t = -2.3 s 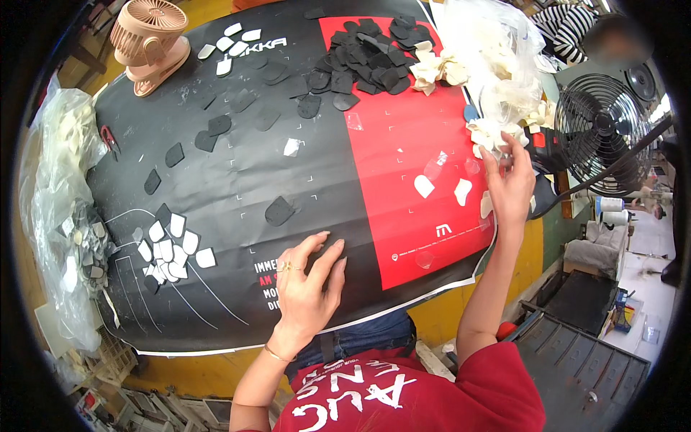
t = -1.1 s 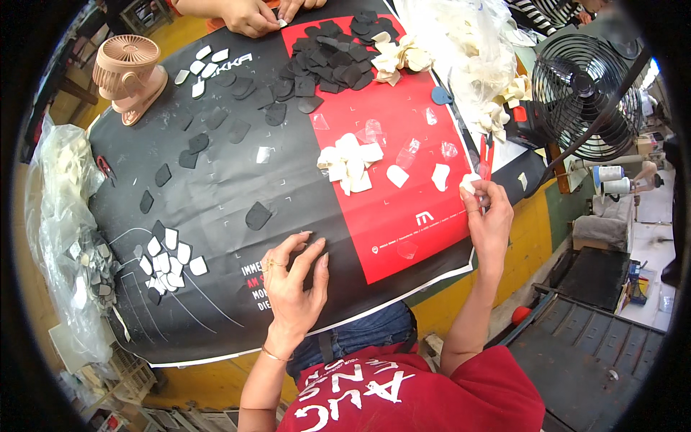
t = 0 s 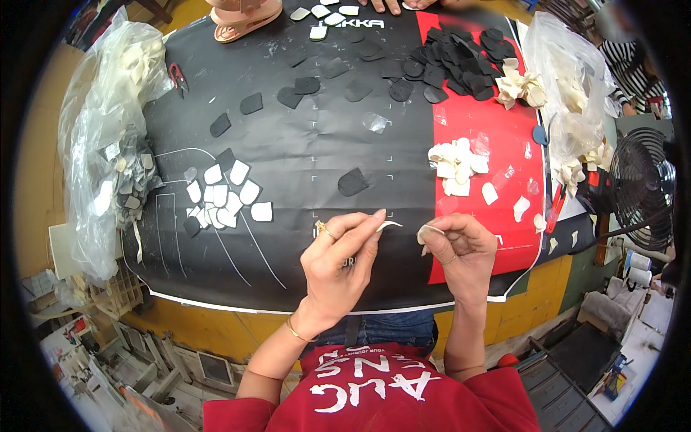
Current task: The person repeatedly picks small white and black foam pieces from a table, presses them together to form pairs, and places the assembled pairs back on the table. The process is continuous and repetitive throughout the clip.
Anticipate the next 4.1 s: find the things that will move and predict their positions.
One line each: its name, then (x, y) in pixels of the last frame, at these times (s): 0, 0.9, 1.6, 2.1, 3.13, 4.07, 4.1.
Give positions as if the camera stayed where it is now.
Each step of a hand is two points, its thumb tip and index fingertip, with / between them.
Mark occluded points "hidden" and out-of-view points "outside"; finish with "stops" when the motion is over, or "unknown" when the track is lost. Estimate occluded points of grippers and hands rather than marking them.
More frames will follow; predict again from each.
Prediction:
white foam piece: (389, 225) (381, 183) stops
white foam piece: (429, 230) (399, 227) (395, 232) (322, 119) stops
white foam piece: hidden hidden hidden (409, 172) (371, 153) (403, 215) (403, 215)
left hand: (375, 233)/(380, 210) (382, 247)/(391, 212) (384, 251)/(390, 228) (330, 165)/(326, 145) (362, 180)/(362, 159) (379, 237)/(393, 211) (380, 237)/(393, 211)
right hand: (424, 241)/(428, 223) (394, 246)/(397, 231) (395, 254)/(399, 240) (391, 197)/(414, 188) (408, 209)/(415, 199) (406, 234)/(404, 225) (406, 233)/(405, 225)

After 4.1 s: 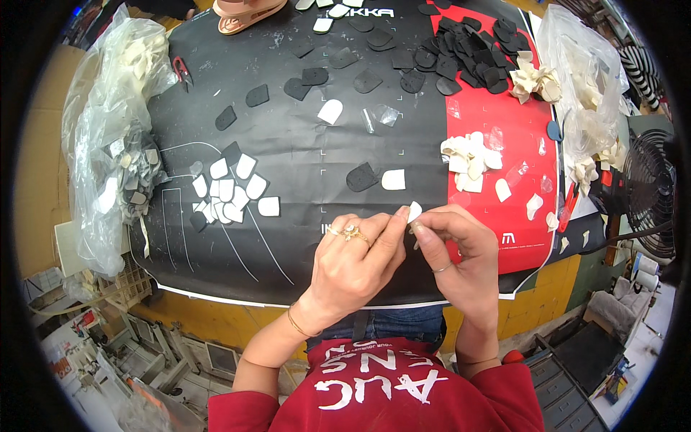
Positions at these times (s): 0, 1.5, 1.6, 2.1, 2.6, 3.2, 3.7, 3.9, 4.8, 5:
white foam piece: (415, 212) (326, 157) stops
white foam piece: (502, 190) (502, 190) (502, 190) (494, 190) (438, 228) (422, 215) stops
left hand: (390, 233)/(404, 207) (306, 153)/(300, 150) (296, 164)/(296, 144) (388, 225)/(405, 211) (415, 244)/(424, 227) (401, 238)/(414, 214) (405, 236)/(416, 215) (406, 237)/(415, 217) (402, 240)/(413, 222) (406, 235)/(415, 219)
right hand: (417, 231)/(416, 221) (421, 170)/(428, 169) (448, 173)/(452, 170) (498, 194)/(509, 193) (451, 220)/(456, 214) (419, 233)/(422, 226) stops

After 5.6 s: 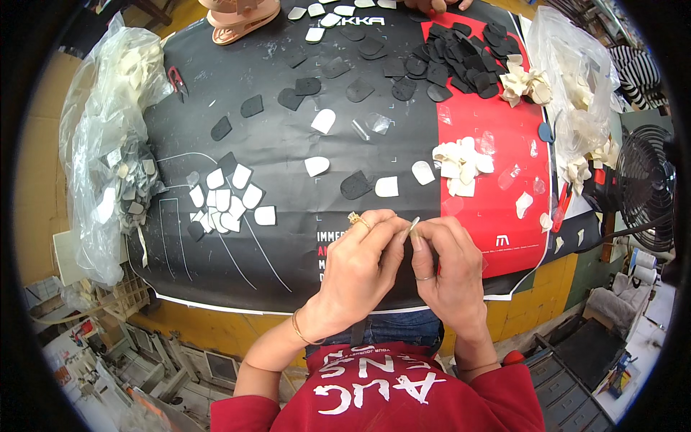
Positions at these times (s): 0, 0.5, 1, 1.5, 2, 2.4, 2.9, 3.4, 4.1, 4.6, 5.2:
clump of white foam pieces: (461, 164) (461, 164) (461, 164) (461, 164) (460, 164) (493, 168) (490, 165) (511, 166) (502, 183) (509, 171) (534, 159)
white foam piece: (413, 224) (415, 221) (420, 230) (545, 218) stops
white foam piece: hidden hidden hidden hidden hidden hidden hidden hidden hidden (450, 110) (413, 206)
left hand: (399, 233)/(405, 220) (397, 236)/(405, 224) (406, 238)/(410, 228) (417, 190)/(415, 171) (374, 149)/(383, 139) (456, 170)/(460, 152) (460, 163)/(453, 159) (347, 151)/(337, 147) (483, 186)/(478, 179) (450, 111)/(449, 112) (401, 230)/(409, 213)
right hand: (414, 239)/(418, 230) (416, 237)/(419, 230) (424, 241)/(426, 236) (521, 220)/(531, 233) (453, 185)/(470, 169) (480, 182)/(493, 170) (483, 175)/(490, 170) (502, 175)/(516, 162) (493, 196)/(502, 190) (503, 187)/(513, 181) (421, 230)/(423, 217)

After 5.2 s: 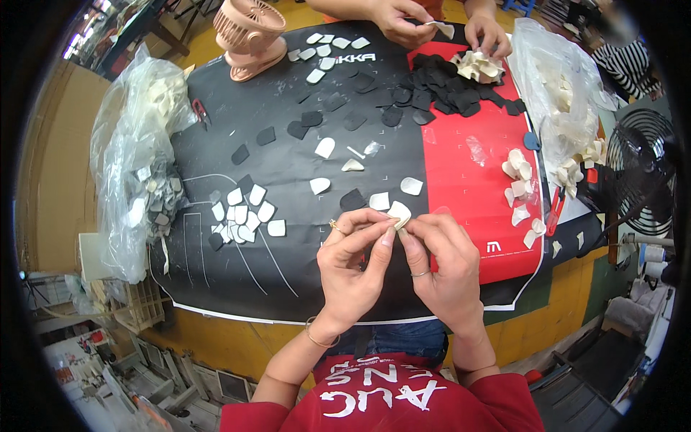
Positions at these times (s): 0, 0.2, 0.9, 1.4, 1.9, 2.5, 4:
white foam piece: (398, 214) (390, 217) (379, 209) (389, 212) (435, 206) (430, 213) (423, 217)
small white foam piece: hidden hidden hidden hidden (363, 206) (419, 167) (419, 167)
left hand: (389, 236)/(396, 221) (387, 238)/(389, 222) (372, 229)/(375, 213) (386, 233)/(386, 217) (362, 222)/(356, 209) (423, 228)/(425, 213) (419, 234)/(424, 218)
right hand: (405, 235)/(408, 224) (398, 239)/(402, 227) (395, 233)/(403, 224) (399, 235)/(400, 225) (443, 219)/(444, 211) (443, 229)/(446, 221) (433, 233)/(434, 221)

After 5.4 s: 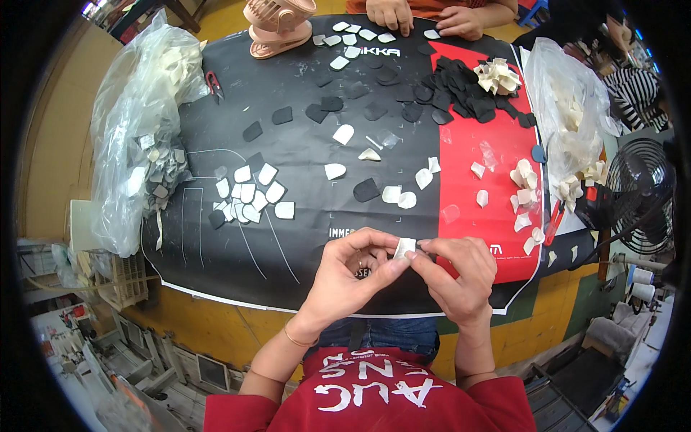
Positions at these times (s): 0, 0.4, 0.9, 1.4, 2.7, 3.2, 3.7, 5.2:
white foam piece: (405, 248) (408, 242) (428, 234) (433, 232) (435, 231) (415, 250) (391, 249) (391, 249)
left hand: (400, 264)/(402, 245) (401, 248)/(402, 236) (256, 130)/(241, 121) (257, 123)/(248, 117) (375, 271)/(384, 263) (380, 251)/(378, 239) (368, 273)/(374, 253) (364, 274)/(378, 252)
right hand: (417, 268)/(410, 255) (408, 248)/(411, 229) (432, 235)/(430, 229) (437, 232)/(436, 227) (442, 231)/(440, 224) (421, 248)/(419, 244) (398, 250)/(401, 242) (397, 250)/(420, 213)

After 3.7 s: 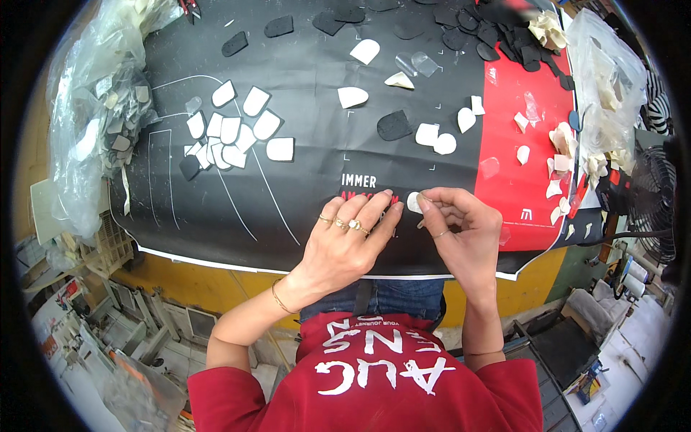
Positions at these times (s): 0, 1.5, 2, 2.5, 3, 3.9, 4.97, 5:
white foam piece: (426, 134) (426, 134) (426, 134) (426, 134) (426, 134) (426, 134) (413, 225) (416, 224)
white foam piece: (415, 202) (415, 202) (415, 201) (413, 201) (373, 185) (257, 176) stops
black foam piece: (393, 125) (393, 125) (393, 125) (393, 125) (393, 125) (375, 185) stops
black foam piece: hidden hidden hidden hidden (374, 188) (257, 179) stops
left hand: (382, 229)/(393, 205) (378, 230)/(398, 204) (379, 230)/(398, 204) (378, 231)/(400, 204) (354, 218)/(356, 193) (367, 203)/(367, 181) (369, 224)/(366, 197) (367, 222)/(365, 194)
right hand: (423, 203)/(425, 194) (423, 204)/(455, 161) (425, 198)/(449, 172) (424, 195)/(464, 171) (455, 191)/(477, 171) (456, 181)/(464, 171) (418, 225)/(414, 216) (422, 223)/(418, 214)

